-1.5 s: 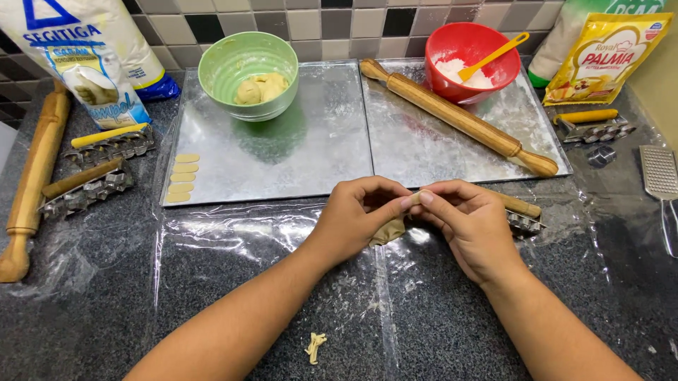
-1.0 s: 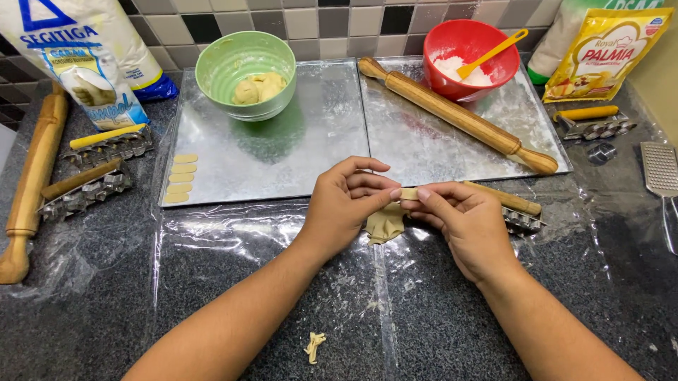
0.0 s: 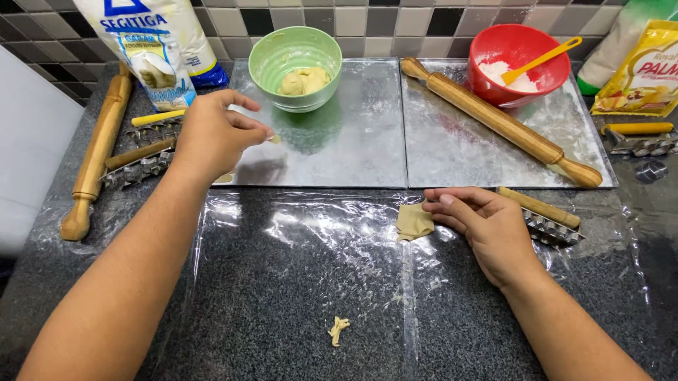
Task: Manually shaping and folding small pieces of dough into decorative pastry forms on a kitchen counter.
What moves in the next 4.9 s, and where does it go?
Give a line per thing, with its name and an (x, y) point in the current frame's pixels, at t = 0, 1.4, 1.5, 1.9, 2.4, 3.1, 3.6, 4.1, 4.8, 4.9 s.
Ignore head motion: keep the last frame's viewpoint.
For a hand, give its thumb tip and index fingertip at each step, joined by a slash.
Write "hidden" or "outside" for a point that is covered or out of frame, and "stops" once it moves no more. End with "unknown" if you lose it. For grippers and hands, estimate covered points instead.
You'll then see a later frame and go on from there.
flat dough sheet: (414, 221) (414, 221) (414, 221) (414, 221) (410, 221) (415, 220) (412, 219) (415, 219) (427, 207) (433, 204)
small oblong dough piece: (273, 139) (234, 134) stops
left hand: (260, 140)/(261, 115) (217, 127)/(209, 107) (215, 126)/(207, 108) (213, 121)/(208, 108) (337, 259)/(342, 239) (405, 221)/(402, 209) (395, 215)/(401, 203) (385, 229)/(397, 222) (382, 247)/(369, 247) (392, 255)/(369, 254)
right hand: (437, 198)/(432, 190) (438, 198)/(432, 193) (439, 198)/(433, 193) (438, 198)/(432, 195) (417, 220)/(418, 214) (428, 221)/(430, 205) (419, 238)/(425, 228) (436, 237)/(421, 223) (437, 209)/(435, 195) (443, 202)/(446, 190)

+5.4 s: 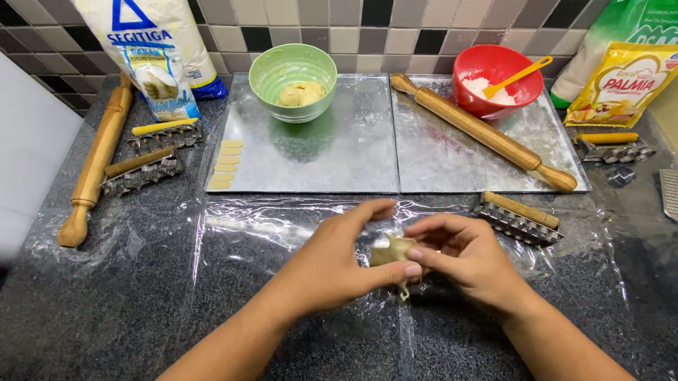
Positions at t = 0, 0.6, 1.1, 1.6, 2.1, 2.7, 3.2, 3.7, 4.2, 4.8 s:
flat dough sheet: (392, 254) (381, 234) (378, 236) (380, 247) (375, 243) (359, 217) (359, 215) (347, 209) (345, 222) (378, 257)
clump of dough scraps: (348, 276) (348, 276) (348, 276) (348, 276) (348, 276) (348, 276) (344, 275) (330, 283) (315, 292) (315, 292)
left hand: (413, 274)/(396, 203) (389, 227)/(394, 222) (395, 235)/(393, 223) (393, 234)/(391, 214) (393, 229)/(388, 210) (353, 187)/(353, 182) (352, 190)/(352, 181) (333, 184)/(333, 175) (331, 196)/(337, 172) (405, 255)/(403, 201)
right hand: (410, 255)/(408, 233) (405, 244)/(405, 221) (412, 238)/(413, 213) (407, 239)/(407, 219) (402, 233)/(398, 230) (393, 250)/(390, 245) (368, 277)/(359, 270) (344, 285)/(332, 264) (343, 273)/(344, 249) (391, 259)/(387, 251)

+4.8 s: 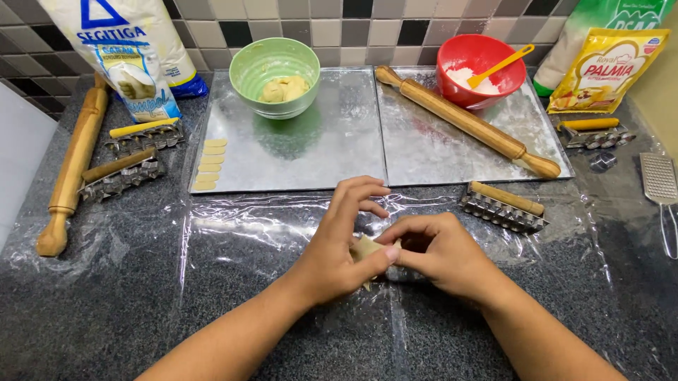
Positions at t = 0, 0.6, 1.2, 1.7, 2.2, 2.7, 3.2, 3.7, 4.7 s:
wooden-handled metal pastry cutter: (504, 207) (504, 207) (504, 207) (504, 209) (424, 224) (413, 236) (413, 236) (410, 238) (405, 236)
left hand: (394, 250)/(390, 195) (369, 245)/(369, 215) (365, 243)/(376, 227) (380, 244)/(382, 240) (376, 227)/(379, 205) (372, 261)/(390, 219) (371, 258)/(388, 218) (371, 259)/(385, 214) (378, 258)/(372, 230)
right hand: (382, 254)/(377, 246) (379, 248)/(376, 223) (411, 215)/(413, 199) (503, 201)/(501, 192) (424, 227)/(414, 209) (410, 239)/(394, 224) (403, 242)/(393, 224) (394, 237)/(390, 228) (382, 240)/(382, 226)

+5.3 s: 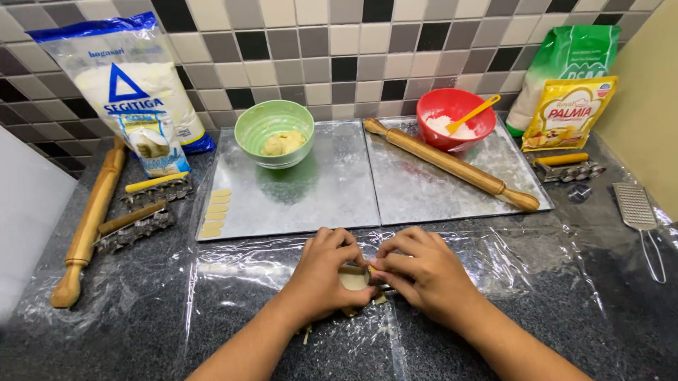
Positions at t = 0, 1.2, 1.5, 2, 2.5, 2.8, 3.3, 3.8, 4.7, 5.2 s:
wooden-handled metal pastry cutter: (403, 275) (401, 273) (399, 272) (400, 275) (402, 274) (437, 237) (449, 231) stops
left hand: (376, 292)/(364, 273) (375, 294)/(363, 268) (373, 294)/(363, 269) (367, 298)/(364, 269) (352, 273)/(365, 252) (357, 272)/(369, 256) (360, 264)/(361, 262) (360, 260)/(362, 251) (364, 263)/(366, 240) (368, 270)/(368, 244)
right hand: (373, 277)/(374, 268) (380, 277)/(375, 261) (381, 279)/(378, 266) (384, 273)/(381, 268) (387, 277)/(385, 269) (423, 236)/(418, 221) (389, 258)/(387, 243) (367, 276)/(361, 241) (375, 276)/(368, 237) (371, 289)/(368, 239)

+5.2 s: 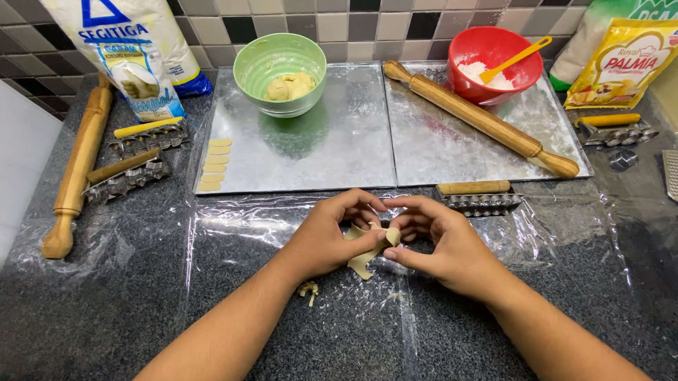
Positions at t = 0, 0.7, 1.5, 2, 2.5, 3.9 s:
small oblong dough piece: (393, 236) (396, 225) (402, 221) (391, 227) (395, 227) (395, 215)
left hand: (383, 236)/(385, 208) (378, 225)/(388, 216) (399, 257)/(382, 229) (386, 239)/(380, 218) (390, 241)/(395, 221) (386, 218)/(388, 211)
right hand: (386, 256)/(385, 201) (394, 231)/(392, 224) (402, 223)/(403, 204) (397, 241)/(394, 218) (398, 226)/(393, 230) (408, 212)/(404, 218)

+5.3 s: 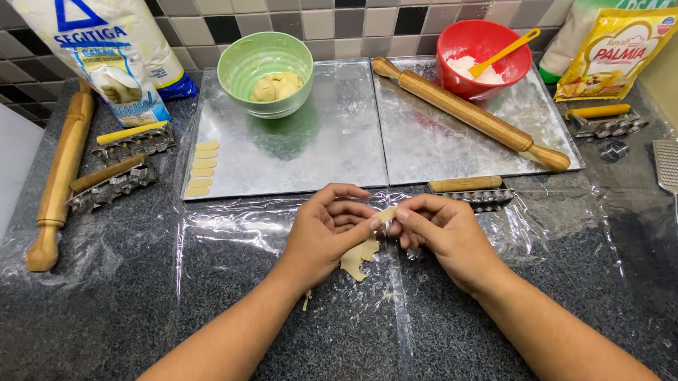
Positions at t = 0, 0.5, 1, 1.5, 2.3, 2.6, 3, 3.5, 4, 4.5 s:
small oblong dough piece: (386, 215) (382, 220) (283, 176) (241, 131) (211, 138) stops
left hand: (377, 223)/(368, 195) (377, 226)/(364, 200) (276, 172)/(245, 142) (236, 133)/(210, 105) (199, 135)/(169, 107) (200, 136)/(172, 106) (195, 113)/(174, 103) (349, 224)/(352, 208) (348, 233)/(357, 217) (347, 234)/(360, 218)
right hand: (396, 212)/(389, 214) (389, 222)/(386, 221) (385, 229)/(382, 216) (383, 231)/(382, 219) (383, 230)/(382, 221) (383, 230)/(382, 223) (383, 230)/(382, 224) (388, 231)/(380, 217) (385, 223)/(382, 224) (396, 212)/(386, 211)

